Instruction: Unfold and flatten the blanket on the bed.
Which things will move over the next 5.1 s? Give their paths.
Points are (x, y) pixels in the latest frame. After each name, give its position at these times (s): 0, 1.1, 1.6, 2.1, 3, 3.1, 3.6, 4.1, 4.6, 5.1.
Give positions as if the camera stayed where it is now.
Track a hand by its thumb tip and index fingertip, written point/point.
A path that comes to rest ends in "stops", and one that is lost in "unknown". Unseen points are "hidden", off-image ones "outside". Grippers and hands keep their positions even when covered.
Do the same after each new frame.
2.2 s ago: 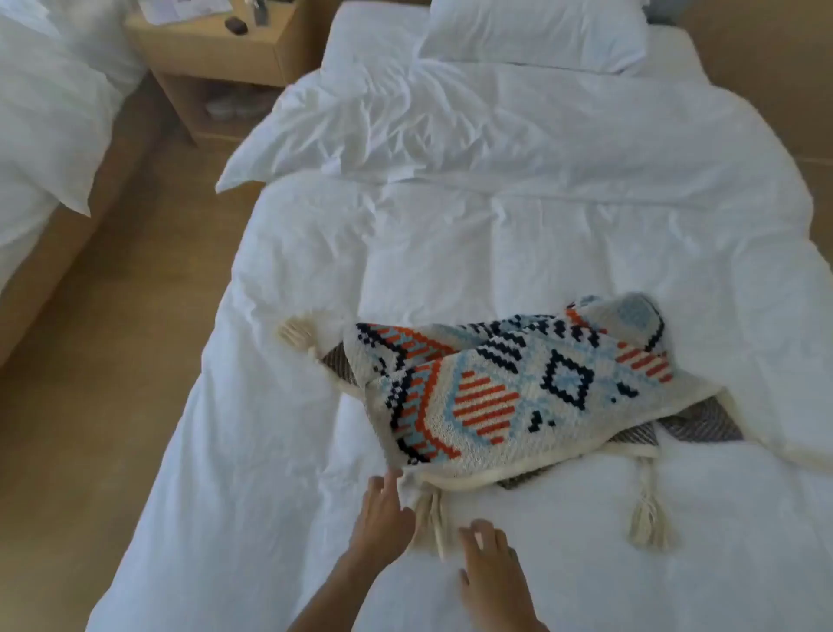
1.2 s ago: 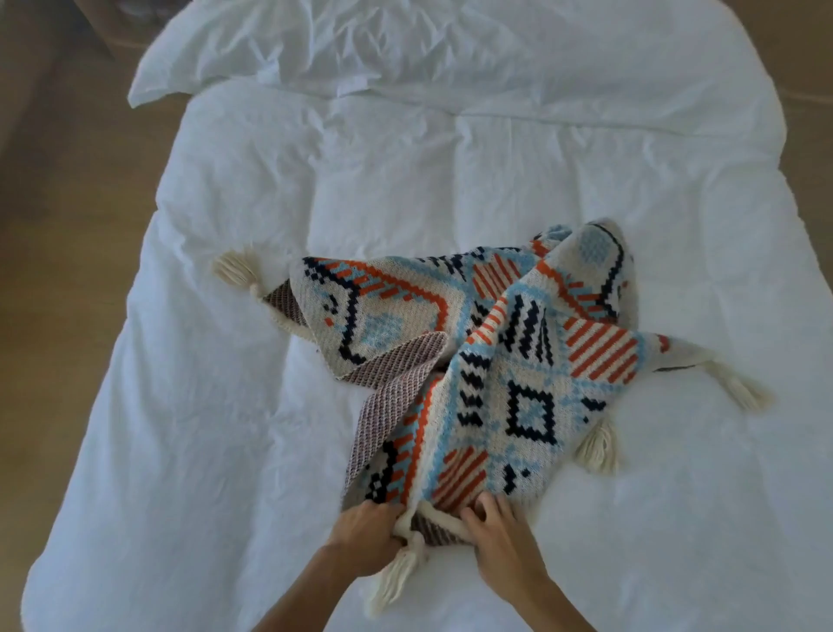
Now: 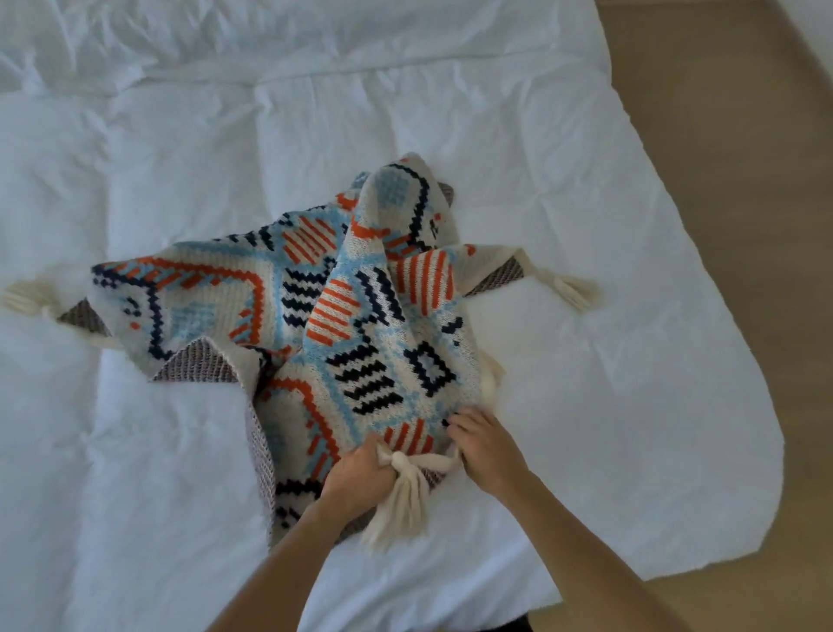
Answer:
patterned knit blanket with tassels: (345, 326) (447, 332) (447, 332) (403, 304) (433, 314) (437, 316) (437, 325) (379, 325) (271, 362) (290, 375)
left hand: (395, 459)/(390, 451) (508, 413)/(500, 421) (270, 392)/(269, 377) (153, 331)/(145, 306) (209, 440)/(205, 444) (226, 443)/(200, 423) (250, 484)/(235, 471) (117, 456)/(118, 459) outside (45, 384)/(22, 368)
right hand: (465, 444)/(450, 431) (597, 379)/(577, 371) (356, 366)/(350, 352) (232, 300)/(207, 261) (313, 361)/(261, 333) (328, 384)/(285, 363) (321, 369)/(276, 343) (212, 350)/(196, 329) (59, 387)/(33, 381) (128, 308)/(108, 299)

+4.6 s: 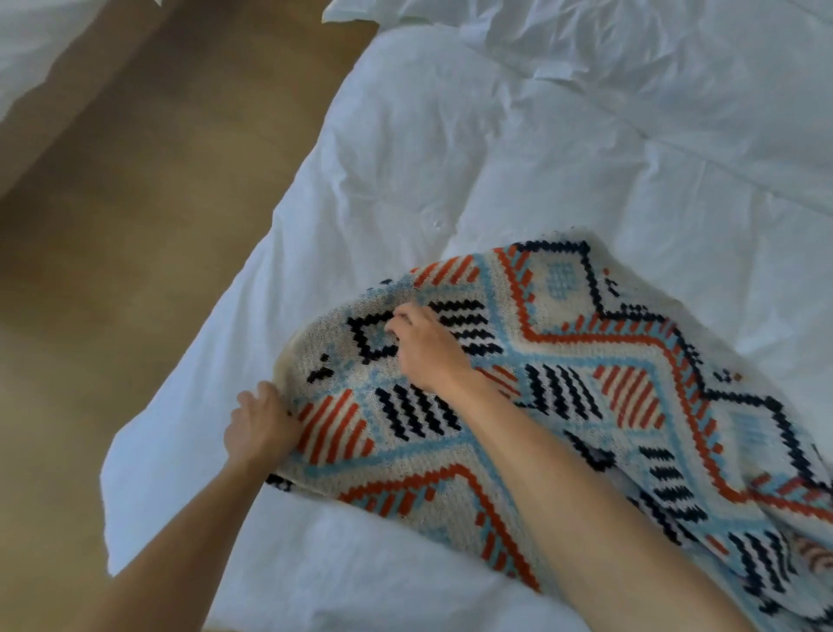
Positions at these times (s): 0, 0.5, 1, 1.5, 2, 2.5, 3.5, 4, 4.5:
patterned knit blanket with tassels: (586, 437) (568, 444) (654, 493) (644, 493) (588, 445) (548, 410) (585, 456) (587, 474) (586, 471)
left hand: (285, 414)/(271, 401) (377, 318)/(363, 289) (481, 475)/(475, 448) (488, 471)/(478, 448) (391, 299)/(388, 299) (329, 320)/(318, 306) (327, 510)/(340, 476) (263, 522)/(238, 517) (245, 552)/(254, 550)
right hand: (409, 341)/(387, 319) (466, 291)/(450, 269) (570, 489)/(555, 462) (524, 405)/(504, 372) (491, 248)/(479, 232) (425, 291)/(416, 257) (394, 505)/(385, 482) (392, 537)/(393, 521) (396, 554)/(387, 532)

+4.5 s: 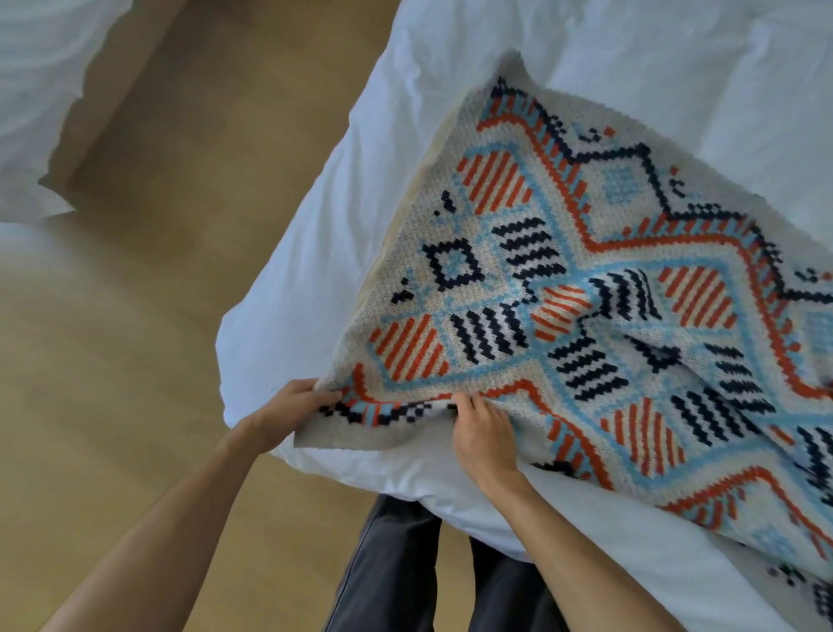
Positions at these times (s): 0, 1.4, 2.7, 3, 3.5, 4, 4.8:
patterned knit blanket with tassels: (651, 354) (667, 362) (677, 377) (666, 381) (663, 378) (705, 404) (783, 446)
left hand: (340, 395)/(347, 398) (454, 432)/(454, 420) (554, 508)/(567, 486) (562, 538)/(536, 544) (517, 536)/(518, 503) (693, 580)/(678, 558) outside/(806, 630)
right hand: (466, 412)/(456, 397) (601, 531)/(592, 509) (718, 614)/(714, 608) (670, 611)/(670, 599) outside/(679, 609) outside outside

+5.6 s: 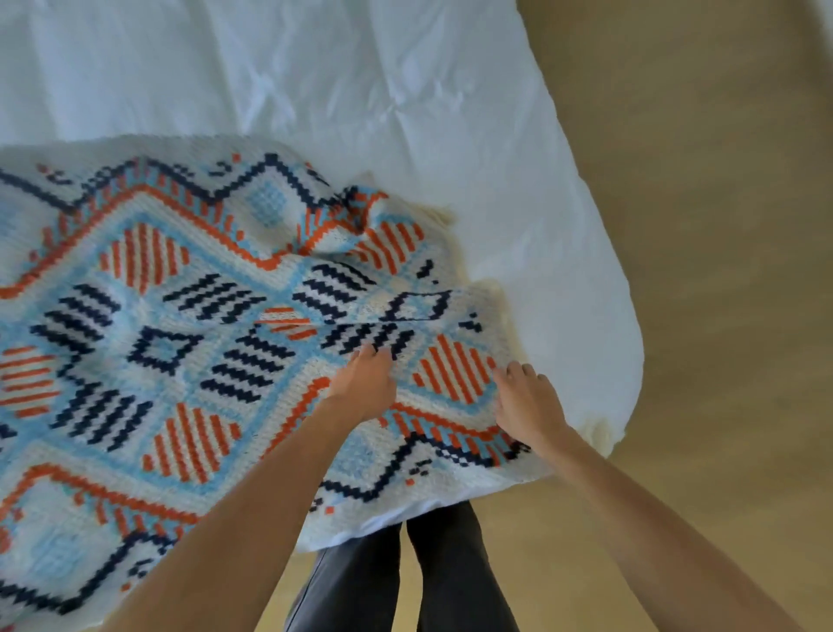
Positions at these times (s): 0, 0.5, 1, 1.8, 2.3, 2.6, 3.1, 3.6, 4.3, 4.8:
patterned knit blanket with tassels: (163, 349) (163, 336) (165, 346) (229, 263) (251, 243) (267, 227) (218, 266) (218, 266) (197, 285) (190, 292)
left hand: (384, 369)/(387, 358) (337, 218)/(336, 179) (297, 257)/(296, 220) (296, 119)/(295, 77) (298, 66)/(298, 50) (308, 66)/(319, 17) (351, 122)/(342, 93) (427, 286)/(429, 266) (467, 406)/(481, 382) (384, 432)/(387, 412)
right hand: (503, 390)/(496, 370) (402, 223)/(397, 208) (386, 241)/(359, 212) (420, 92)/(410, 58) (437, 48)/(434, 38) (417, 49)/(416, 16) (402, 116)/(406, 91) (489, 285)/(482, 264) (564, 406)/(554, 388) (464, 425)/(453, 410)

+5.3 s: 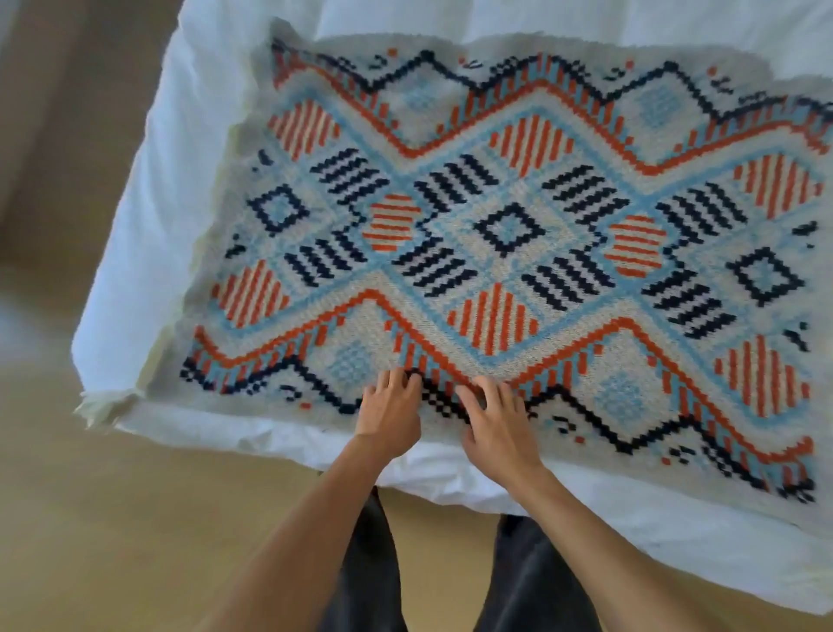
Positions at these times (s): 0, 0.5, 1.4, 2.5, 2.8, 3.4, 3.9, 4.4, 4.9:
patterned knit blanket with tassels: (509, 228) (459, 223) (473, 202) (449, 212) (434, 180) (506, 231) stops
left hand: (407, 406)/(412, 377) (163, 398)/(179, 361) (257, 218)/(264, 201) (286, 71)/(286, 63) outside (293, 83)/(289, 65) (321, 186)/(329, 177) (410, 312)/(403, 320) (668, 438)/(654, 443)
right hand: (476, 432)/(467, 398) (302, 431)/(296, 395) (342, 207)/(346, 202) (337, 90)/(338, 57) (325, 26)/(324, 9) (346, 93)/(362, 65) (387, 206)/(404, 191) (523, 346)/(522, 355) (814, 502)/(799, 510)

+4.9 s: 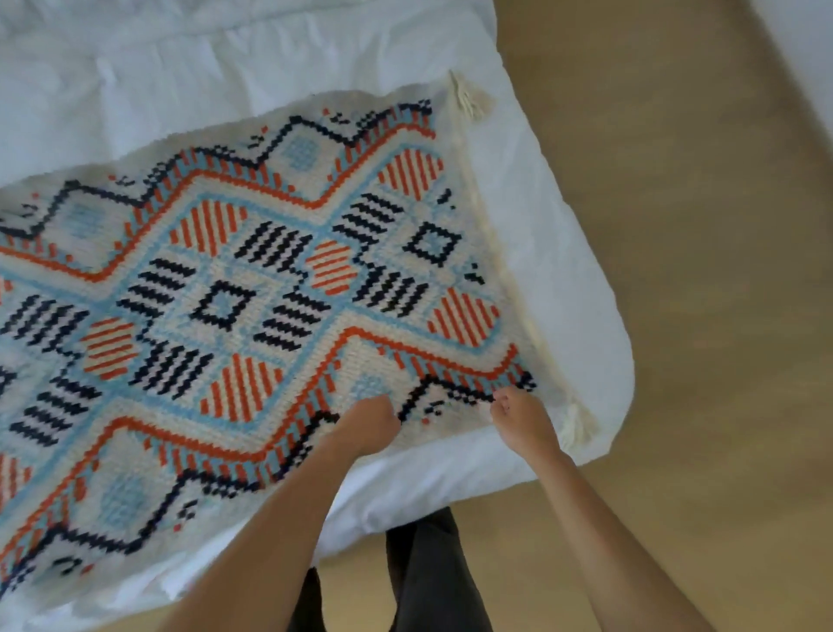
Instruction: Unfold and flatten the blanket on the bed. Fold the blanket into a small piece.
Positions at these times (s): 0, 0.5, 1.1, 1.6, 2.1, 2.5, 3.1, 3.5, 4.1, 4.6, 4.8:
patterned knit blanket with tassels: (223, 304) (225, 304) (225, 304) (218, 315) (124, 356) (99, 370) (35, 398) (26, 411) (36, 408) stops
left hand: (392, 414)/(388, 423) (472, 385)/(473, 394) (440, 309)/(427, 304) (270, 332)/(276, 336) (59, 407)/(72, 408) outside outside outside outside outside outside
right hand: (499, 402)/(500, 411) (545, 371)/(554, 361) (427, 404)/(429, 408) (297, 459)/(300, 451) (56, 546)/(68, 536) outside outside outside outside outside outside

